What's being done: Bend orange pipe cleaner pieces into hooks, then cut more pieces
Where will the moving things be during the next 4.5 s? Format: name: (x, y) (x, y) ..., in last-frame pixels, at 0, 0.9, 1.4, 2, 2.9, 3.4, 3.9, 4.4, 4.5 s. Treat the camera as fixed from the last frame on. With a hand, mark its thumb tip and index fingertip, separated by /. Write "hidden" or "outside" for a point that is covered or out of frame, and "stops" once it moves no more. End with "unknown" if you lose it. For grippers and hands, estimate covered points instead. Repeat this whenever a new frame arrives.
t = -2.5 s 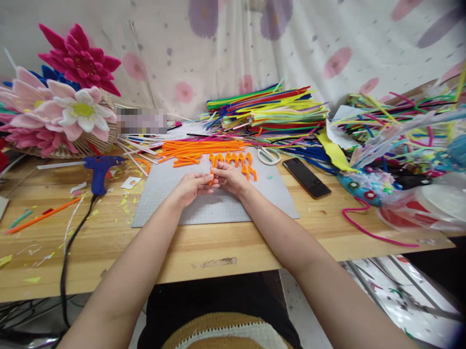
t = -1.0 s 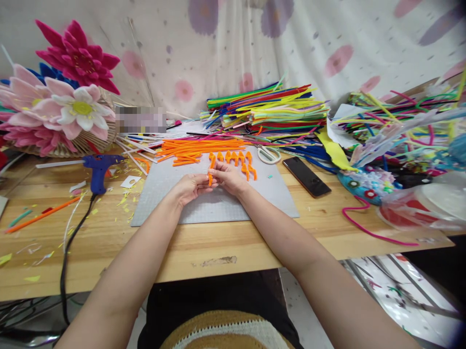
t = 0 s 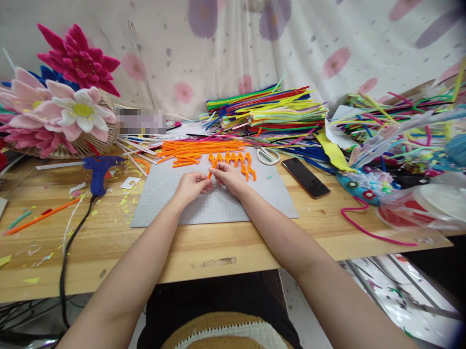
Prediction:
orange pipe cleaner piece: (212, 173) (210, 184) (202, 172) (204, 179) stops
left hand: (216, 180)/(211, 182) (208, 171)/(203, 174) (201, 164)/(197, 168) (207, 171)/(201, 177) (210, 174)/(205, 176) (208, 176)/(205, 177) (207, 175)/(202, 177) stops
right hand: (209, 168)/(218, 173) (203, 183)/(210, 186) (206, 175)/(211, 180) (205, 178)/(207, 180) stops

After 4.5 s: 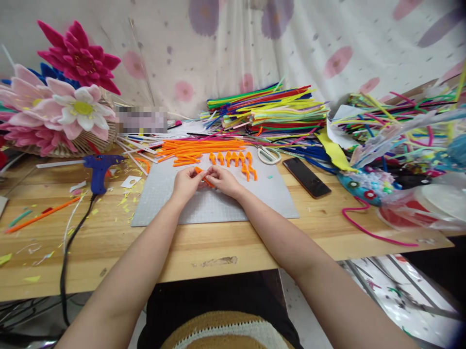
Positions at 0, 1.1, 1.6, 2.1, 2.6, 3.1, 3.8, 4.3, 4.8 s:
left hand: (208, 172)/(204, 175) (206, 173)/(204, 175) (207, 168)/(204, 174) (204, 173)/(203, 176) (202, 166)/(203, 169) (206, 169)/(202, 173) (202, 160)/(201, 172) (206, 174)/(202, 180) (209, 173)/(205, 177)
right hand: (205, 177)/(206, 177) (201, 182)/(201, 183) (202, 180)/(203, 184) (199, 180)/(200, 184) (206, 173)/(204, 178) (203, 178)/(203, 182) (205, 173)/(205, 179) (213, 169)/(215, 174) (209, 166)/(213, 169)

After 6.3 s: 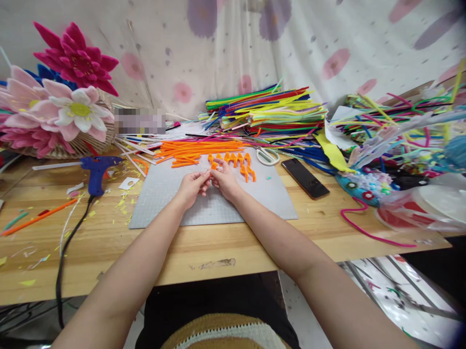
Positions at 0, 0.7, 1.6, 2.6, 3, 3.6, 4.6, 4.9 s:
orange pipe cleaner piece: (211, 172) (208, 175) (198, 175) (198, 174) stops
left hand: (214, 172)/(210, 180) (209, 171)/(205, 178) (207, 173)/(199, 175) (204, 173)/(200, 172) (206, 173)/(200, 169) (204, 169)/(204, 173) (210, 173)/(207, 176) (209, 170)/(206, 174)
right hand: (206, 169)/(213, 160) (205, 166)/(207, 165) (198, 182)/(202, 184) stops

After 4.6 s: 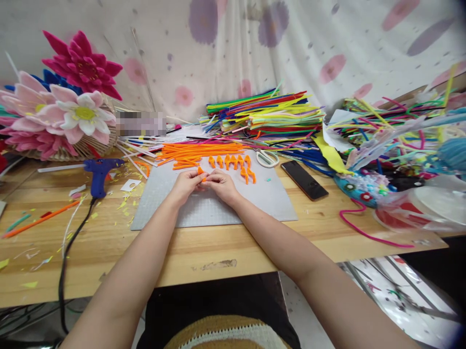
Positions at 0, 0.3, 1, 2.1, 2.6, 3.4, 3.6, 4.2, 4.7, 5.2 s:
orange pipe cleaner piece: (202, 175) (203, 175) (208, 168) (212, 165) (226, 165) (237, 174) (238, 173) (236, 172) (241, 171) (244, 174)
left hand: (211, 175)/(208, 178) (211, 172)/(208, 176) (217, 165)/(215, 168) (217, 161)/(213, 161) (231, 161)/(226, 160) (237, 170)/(236, 168) (234, 166)/(235, 165) (232, 174)/(232, 168) (245, 174)/(244, 176) (244, 174)/(244, 173)
right hand: (202, 183)/(204, 185) (202, 182)/(205, 184) (207, 173)/(207, 179) (217, 178)/(212, 169) (222, 175)/(224, 180) (256, 167)/(253, 169) (251, 172)/(247, 171) (249, 171)/(245, 169) (251, 174)/(248, 171) (253, 173)/(250, 170)

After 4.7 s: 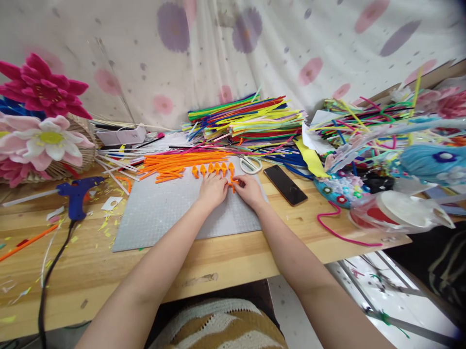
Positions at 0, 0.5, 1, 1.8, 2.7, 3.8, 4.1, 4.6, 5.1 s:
left hand: (227, 185)/(228, 185) (227, 184)/(228, 182) (217, 187)/(214, 180) (217, 187)/(218, 182) (218, 191)/(221, 180) (198, 183)/(200, 182) (174, 182)/(178, 183) (170, 178)/(175, 170) (166, 176)/(169, 175)
right hand: (234, 183)/(232, 180) (236, 183)/(234, 178) (235, 182)/(235, 180) (232, 180)/(232, 180) (237, 178)/(237, 176) (243, 176)/(244, 175) (251, 171)/(250, 175) stops

